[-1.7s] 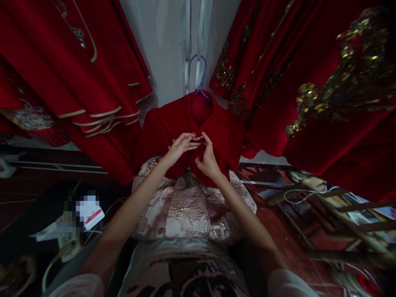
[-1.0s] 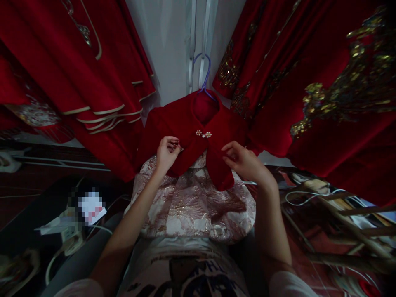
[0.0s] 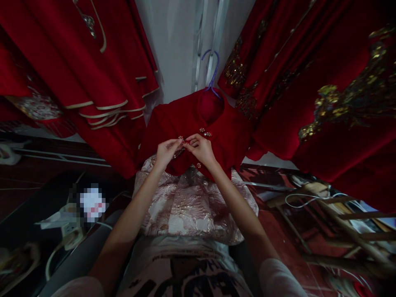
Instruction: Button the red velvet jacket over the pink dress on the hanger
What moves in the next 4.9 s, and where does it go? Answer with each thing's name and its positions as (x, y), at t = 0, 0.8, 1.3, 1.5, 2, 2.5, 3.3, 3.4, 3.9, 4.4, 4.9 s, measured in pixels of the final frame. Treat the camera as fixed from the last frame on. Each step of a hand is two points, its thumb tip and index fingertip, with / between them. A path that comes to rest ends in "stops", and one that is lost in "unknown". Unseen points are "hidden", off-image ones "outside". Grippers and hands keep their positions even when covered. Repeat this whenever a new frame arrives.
left hand: (183, 141)/(182, 141) (186, 144)/(184, 137) (176, 161)/(180, 156) (176, 162)/(179, 156) (179, 163)/(178, 161) (185, 168)/(183, 164) (181, 168)/(182, 163) (182, 168)/(182, 164) (187, 168)/(183, 167) (186, 167)/(181, 164) (186, 168)/(182, 167)
right hand: (184, 145)/(187, 141) (189, 141)/(189, 142) (197, 160)/(196, 158) (192, 169)/(194, 162) (200, 172)/(200, 166) (188, 165)/(187, 161) (194, 160)/(192, 159) (198, 156)/(196, 155) (189, 169)/(189, 164) stops

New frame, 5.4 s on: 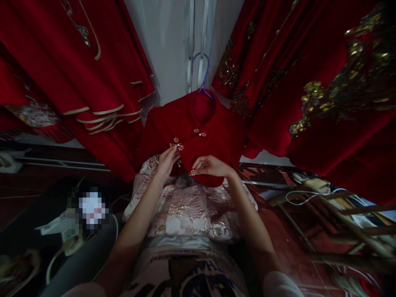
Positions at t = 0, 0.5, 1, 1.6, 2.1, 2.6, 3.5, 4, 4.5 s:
red velvet jacket: (194, 135) (195, 135) (196, 135) (196, 135) (196, 135) (195, 135) (195, 127) (196, 124) (196, 134)
left hand: (177, 147)/(180, 147) (182, 144)/(184, 145) (200, 136)/(200, 133) (201, 135)/(200, 134) (200, 134)/(201, 133) (199, 132)/(197, 131) (186, 122)/(175, 119) (164, 106)/(161, 109) (145, 104)/(153, 121)
right hand: (195, 173)/(193, 170) (193, 174)/(192, 171) (199, 178)/(194, 174) (198, 177)/(193, 174) (196, 170)/(193, 166) (195, 167)/(192, 164) (196, 121)/(218, 118) (226, 111)/(233, 113) unknown

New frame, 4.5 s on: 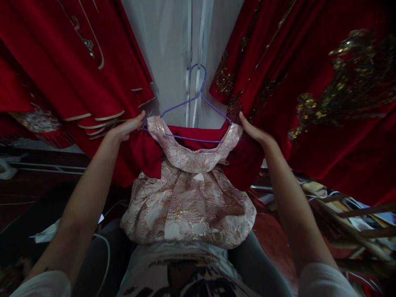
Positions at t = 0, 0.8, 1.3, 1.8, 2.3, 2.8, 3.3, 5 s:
red velvet jacket: (194, 139) (195, 143) (195, 143) (200, 153) (195, 146) stops
left hand: (146, 110)/(153, 127) (162, 114)/(162, 114) (154, 130)/(154, 132) (196, 146)/(195, 148) (188, 152)/(189, 152) (185, 151)/(188, 151) stops

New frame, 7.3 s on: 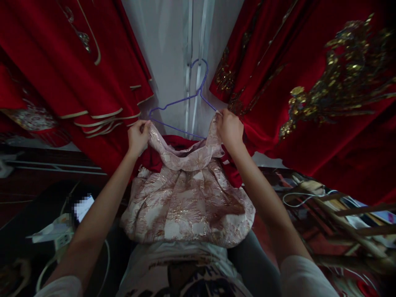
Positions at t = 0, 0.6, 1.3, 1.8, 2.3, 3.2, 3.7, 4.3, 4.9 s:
red velvet jacket: (183, 144) (183, 144) (183, 144) (183, 144) (152, 154) (184, 126) (184, 128) (191, 126) (190, 133)
pink brocade dress: (190, 191) (188, 189) (187, 188) (189, 190) (189, 188) (190, 192) (189, 195) (187, 207) (187, 207)
left hand: (150, 122)/(151, 124) (139, 118)/(141, 121) (156, 107)/(158, 110) (151, 125)/(153, 120) (156, 133)/(155, 133) (183, 102)/(180, 105) (178, 112)/(174, 117) (182, 114)/(179, 120) (182, 117)/(179, 120)
right hand: (217, 111)/(215, 115) (222, 113)/(219, 113) (220, 113)/(217, 114) (226, 118)/(225, 118) (228, 119)/(232, 120) (224, 110)/(220, 124) (214, 111)/(214, 125) (250, 131)/(253, 126) (197, 132)/(197, 128)

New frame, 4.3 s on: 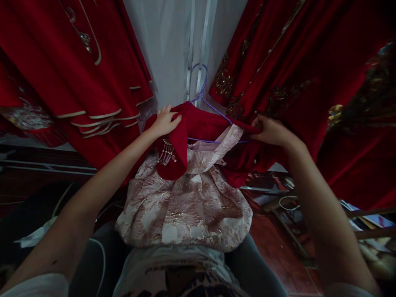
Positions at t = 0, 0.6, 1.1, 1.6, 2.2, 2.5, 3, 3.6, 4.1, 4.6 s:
red velvet jacket: (191, 129) (190, 135) (192, 139) (192, 140) (192, 139) (194, 138) (194, 137) (191, 140) (193, 141) (188, 137)
left hand: (181, 117)/(179, 122) (182, 119)/(179, 123) (192, 146)/(192, 141) (190, 147)/(187, 144) (195, 147)/(195, 145) (195, 148)/(196, 148) (201, 145)/(199, 147) (195, 139)/(198, 139) (197, 145)/(198, 141) (178, 149)/(173, 149)
right hand: (249, 135)/(252, 129) (197, 135)/(197, 130) (195, 143)/(197, 138) (197, 148)/(198, 142) (199, 144)/(197, 139) (198, 145)/(198, 138) (203, 146)/(204, 134) (209, 159)/(210, 137) (210, 158)/(203, 149) (181, 150)/(180, 146)

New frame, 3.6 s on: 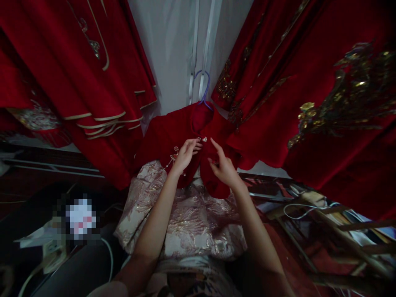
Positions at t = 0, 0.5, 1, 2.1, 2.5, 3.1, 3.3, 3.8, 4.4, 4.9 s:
left hand: (196, 142)/(199, 142) (198, 148)/(199, 144) (179, 152)/(174, 151) (177, 149)/(177, 150) (178, 149)/(179, 150) (180, 154)/(180, 151) (180, 153)/(179, 151) (183, 180)/(187, 172) (179, 181)/(183, 175) (184, 173)/(184, 174)
right hand: (210, 162)/(212, 140) (211, 162)/(204, 152) (183, 153)/(182, 149) (184, 154)/(184, 152) (185, 153)/(184, 151) (183, 152)/(182, 151) (183, 151)/(183, 149) (191, 175)/(192, 170) (190, 172)/(192, 171) (188, 172)/(190, 171)

